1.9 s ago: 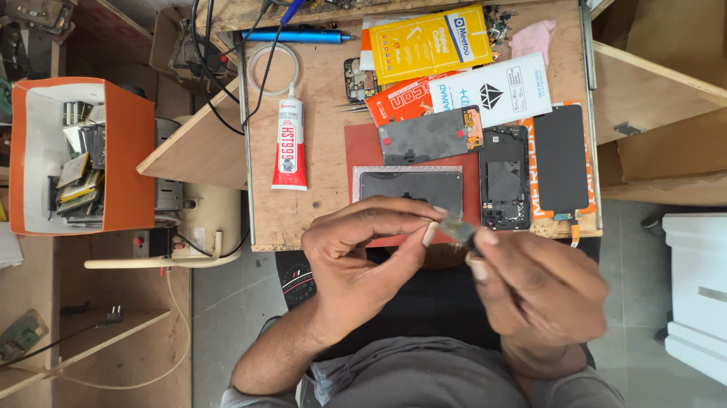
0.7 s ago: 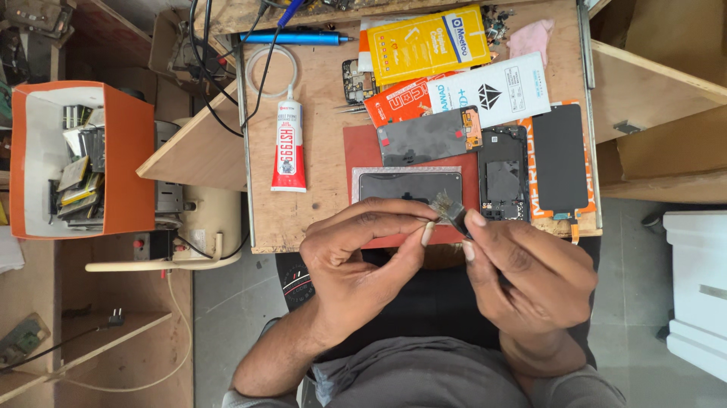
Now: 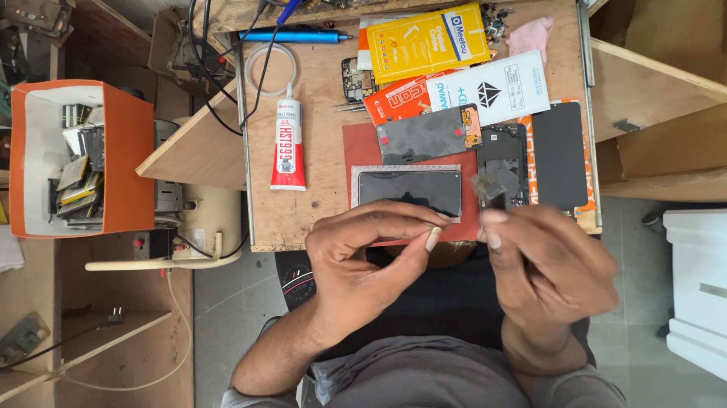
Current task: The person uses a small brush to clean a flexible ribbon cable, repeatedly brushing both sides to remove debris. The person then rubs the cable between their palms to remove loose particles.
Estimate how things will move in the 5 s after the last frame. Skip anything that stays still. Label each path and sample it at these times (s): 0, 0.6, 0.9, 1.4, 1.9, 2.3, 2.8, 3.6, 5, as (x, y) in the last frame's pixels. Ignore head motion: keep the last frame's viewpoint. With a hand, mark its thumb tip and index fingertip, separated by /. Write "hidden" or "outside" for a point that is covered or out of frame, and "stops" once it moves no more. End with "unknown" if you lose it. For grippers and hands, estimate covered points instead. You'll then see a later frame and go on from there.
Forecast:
small black-handled brush: (493, 202) (483, 202) (473, 201) (469, 192) (487, 191) (467, 210) (461, 210) (455, 200) (468, 209)
right hand: (487, 225)/(494, 209) (453, 227)/(462, 213) (455, 227)/(459, 214) (449, 220)/(457, 214) (462, 219)/(463, 205) (446, 224)/(448, 216) (444, 229)/(448, 219) (439, 225)/(447, 220) (441, 236)/(449, 216)

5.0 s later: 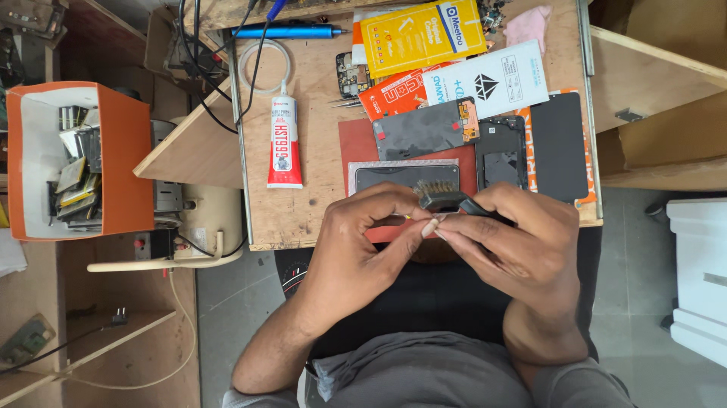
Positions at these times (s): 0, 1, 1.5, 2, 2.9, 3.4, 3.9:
small black-handled brush: (466, 204) (477, 205) (483, 191) (453, 219) (452, 215) (453, 208) (452, 209)
tiny thin ribbon cable: (437, 222) (438, 228) (445, 223) (424, 206) stops
left hand: (426, 227)/(426, 213) (377, 191)/(363, 178) (427, 224)/(432, 222) (411, 218)/(408, 209) (412, 218)/(408, 208) (414, 215)/(410, 206) (411, 212)/(407, 204)
right hand: (438, 232)/(446, 212) (445, 233)/(458, 217) (455, 226)/(467, 205) (465, 230)/(469, 195) (464, 228)/(465, 197) (465, 225)/(471, 195) (465, 228)/(471, 199)

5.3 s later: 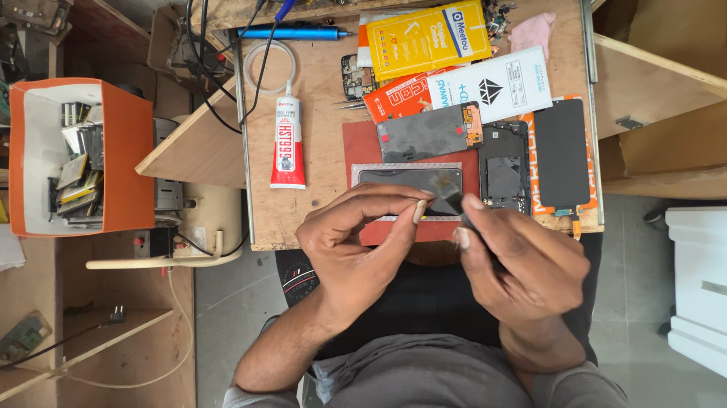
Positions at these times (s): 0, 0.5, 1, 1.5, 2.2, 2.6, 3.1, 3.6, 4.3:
small black-handled brush: (457, 205) (458, 203) (451, 202) (447, 203) (458, 200) (449, 205) (447, 206) (446, 206) (487, 186)
right hand: (465, 225)/(477, 199) (465, 219)/(474, 190) (462, 221)/(468, 192) (459, 226)/(468, 197) (466, 218)/(471, 191) (462, 220)/(467, 191) (461, 221)/(470, 195) (463, 223)/(471, 196) (483, 209)/(492, 185)

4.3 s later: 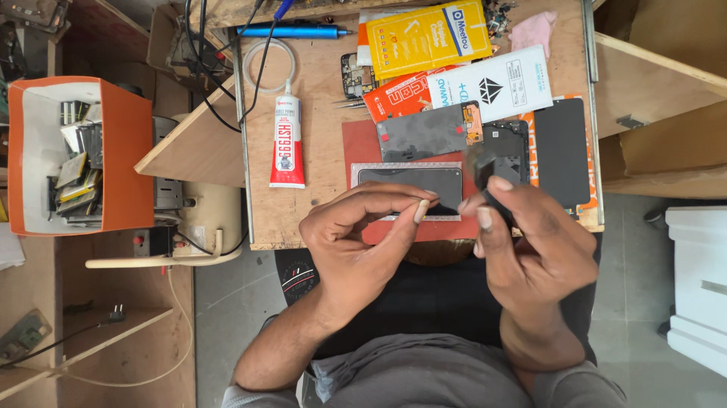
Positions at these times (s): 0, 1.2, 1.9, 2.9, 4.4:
small black-handled brush: (486, 184) (500, 191) (502, 199) (453, 205) (452, 196)
tiny thin ribbon cable: (433, 201) (452, 224) (444, 217) (428, 193) (428, 193)
left hand: (418, 208)/(417, 203) (433, 229)/(444, 222) (426, 224)/(429, 220) (414, 203)/(417, 199) (415, 202)/(418, 193)
right hand: (482, 207)/(491, 183) (458, 225)/(474, 204) (503, 226)/(513, 210) (464, 225)/(467, 200) (462, 224)/(466, 196)

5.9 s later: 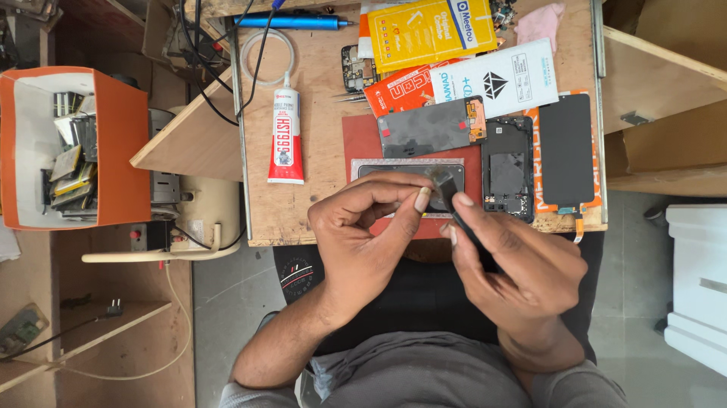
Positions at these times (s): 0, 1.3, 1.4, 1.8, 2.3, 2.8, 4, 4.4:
small black-handled brush: (450, 195) (611, 195) (608, 227) (523, 259) (523, 240) (518, 244) (482, 250) (472, 251)
tiny thin ribbon cable: (432, 188) (432, 197) (433, 200) (435, 207) (436, 209) (428, 203) (433, 198) (431, 198)
left hand: (420, 197)/(422, 188) (415, 199)/(420, 202) (417, 203)/(418, 206) (420, 212)/(418, 214) (420, 214)/(421, 215) (414, 209)/(410, 207) (418, 207)/(416, 204) (419, 208)/(420, 203)
right hand: (460, 219)/(468, 189) (617, 267)/(618, 216) (629, 267)/(608, 224) (484, 263)/(515, 204) (500, 239)/(498, 192) (479, 251)/(497, 210) (448, 229)/(467, 219) (447, 230)/(464, 220)

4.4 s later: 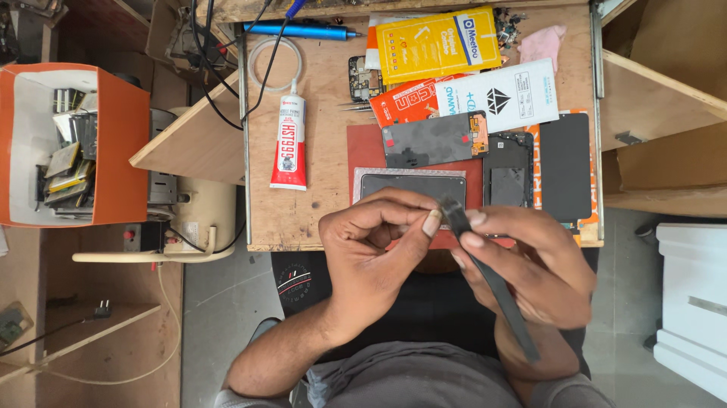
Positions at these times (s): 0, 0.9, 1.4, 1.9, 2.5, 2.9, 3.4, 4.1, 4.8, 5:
small black-handled brush: (482, 265) (488, 267) (482, 264) (485, 265) (492, 270) (482, 265) (482, 270) (506, 268) (489, 275) (492, 270)
right hand: (456, 244)/(474, 234) (459, 246)/(480, 233) (453, 246)/(472, 232) (458, 247)/(476, 233) (458, 244)/(476, 232) (455, 245)/(472, 233) (457, 242)/(473, 232) (476, 244)/(498, 232) (462, 247)/(478, 237) (463, 251)/(479, 238)

